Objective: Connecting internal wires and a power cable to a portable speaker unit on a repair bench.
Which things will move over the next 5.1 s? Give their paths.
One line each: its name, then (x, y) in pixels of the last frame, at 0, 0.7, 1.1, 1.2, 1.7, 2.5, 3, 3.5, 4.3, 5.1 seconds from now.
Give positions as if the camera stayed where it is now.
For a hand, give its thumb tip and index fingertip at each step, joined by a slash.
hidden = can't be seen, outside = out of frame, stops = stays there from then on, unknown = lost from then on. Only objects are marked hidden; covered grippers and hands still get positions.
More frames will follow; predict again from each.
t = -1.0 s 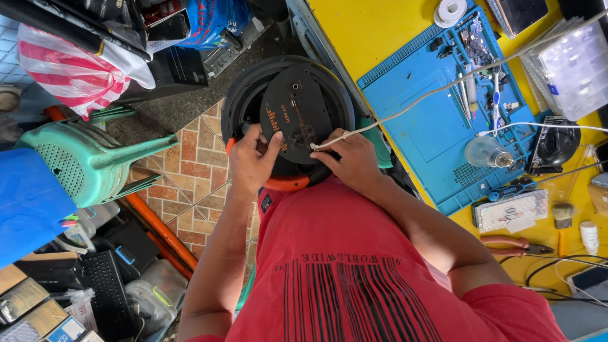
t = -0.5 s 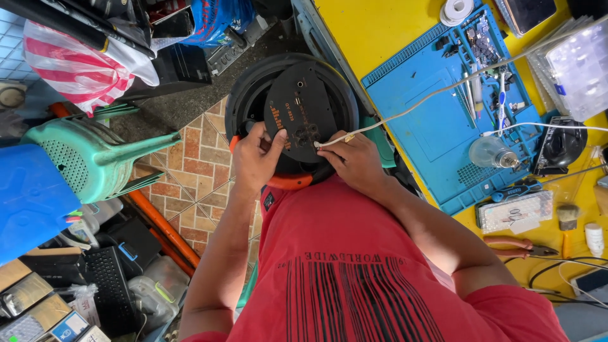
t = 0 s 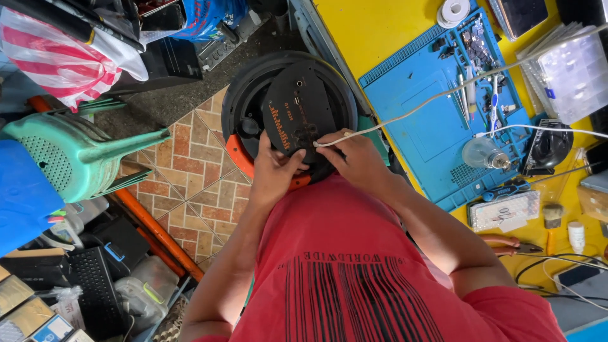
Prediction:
round black speaker with orange handle: (288, 118) (288, 118) (288, 118) (288, 118) (288, 118) (287, 120) (289, 119) (290, 118) (287, 116) (271, 111)
black control panel with orange print: (298, 110) (300, 108) (296, 115) (296, 115) (275, 125) (298, 114) (300, 115) (297, 110) (290, 107) (262, 99)
white charging cable: (461, 85) (469, 100) (483, 82) (478, 87) (472, 60) stops
left hand: (303, 151)/(280, 122) (303, 148)/(285, 122) (274, 136)/(277, 127) (270, 136)/(275, 129) (249, 148)/(256, 145) (283, 81)/(289, 72) (295, 81)/(296, 77) (274, 115)/(268, 95) (249, 101)/(232, 64) (233, 126)/(218, 105)
right hand: (319, 148)/(317, 141) (323, 143)/(322, 141) (385, 147)/(392, 148) (392, 154)/(404, 153) (332, 108)/(332, 87) (339, 134)/(342, 113) (329, 139)/(341, 131) (326, 141)/(336, 128) (322, 134)/(352, 115) (298, 99)/(318, 65)

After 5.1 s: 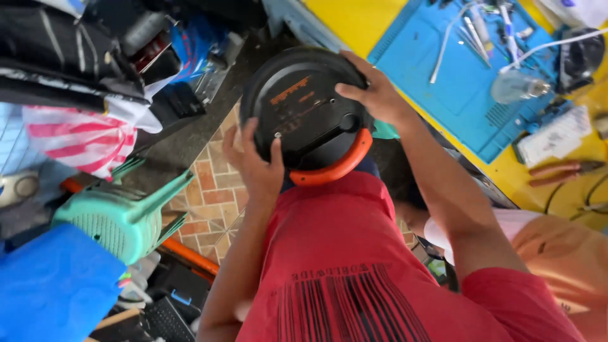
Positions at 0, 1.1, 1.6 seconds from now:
round black speaker with orange handle: (306, 115) (314, 118) (322, 114)
black control panel with orange print: (297, 105) (308, 107) (317, 101)
left hand: (278, 141)/(258, 125) (310, 136)/(291, 126) (316, 134)/(309, 128)
right hand: (333, 93)/(339, 56) (415, 49)/(411, 43) (424, 42)/(422, 48)

